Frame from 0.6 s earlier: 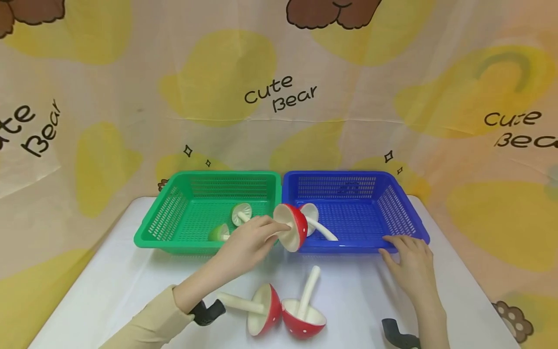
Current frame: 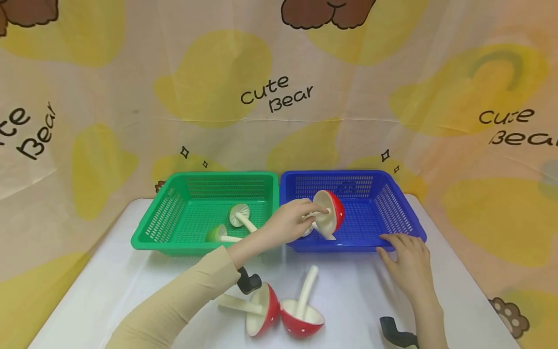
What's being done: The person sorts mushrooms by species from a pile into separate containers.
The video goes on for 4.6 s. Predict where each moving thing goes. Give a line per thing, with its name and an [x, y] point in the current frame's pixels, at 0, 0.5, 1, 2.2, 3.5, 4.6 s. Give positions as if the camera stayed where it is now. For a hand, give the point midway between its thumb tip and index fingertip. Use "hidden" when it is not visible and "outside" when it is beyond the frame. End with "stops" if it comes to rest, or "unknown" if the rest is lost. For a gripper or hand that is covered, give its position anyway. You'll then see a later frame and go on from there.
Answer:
red-capped toy mushroom: [328, 211] [342, 214] [351, 222] [356, 230] stops
left hand: [318, 217] [334, 215] [342, 220] [338, 233] [276, 269] [242, 308]

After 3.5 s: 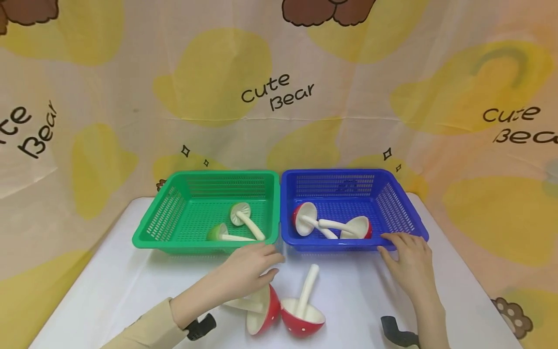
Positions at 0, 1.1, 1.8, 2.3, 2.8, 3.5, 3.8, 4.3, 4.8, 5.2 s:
red-capped toy mushroom: [261, 311] [260, 308] [261, 307] [260, 306] [264, 297] [289, 267] [302, 252] [326, 223] [349, 208] [351, 199]
left hand: [277, 269] [243, 308] [245, 305] [244, 303] [246, 292] [270, 260] [285, 246] [308, 222] [332, 211] [336, 205]

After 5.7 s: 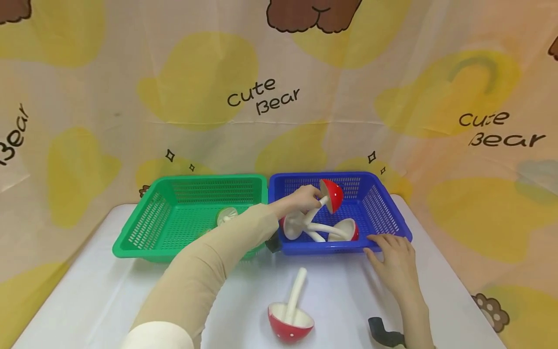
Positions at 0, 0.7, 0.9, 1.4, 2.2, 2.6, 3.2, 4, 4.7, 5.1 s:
red-capped toy mushroom: [330, 197] [327, 213] stops
red-capped toy mushroom: [290, 319] [290, 319] [290, 319] [290, 319] [290, 319] [290, 319] [290, 319] [291, 318] [299, 314] [310, 290]
left hand: [318, 204] [316, 213] [313, 212] [314, 208] [315, 227] [309, 250] [301, 280] [301, 285] [312, 281] [322, 257]

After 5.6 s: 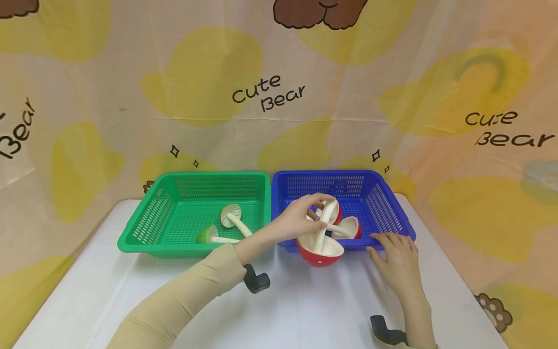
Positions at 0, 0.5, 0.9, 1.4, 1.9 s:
red-capped toy mushroom: [320, 246] [324, 219] [320, 201] stops
left hand: [327, 214] [324, 188] [315, 173] [305, 175] [303, 186]

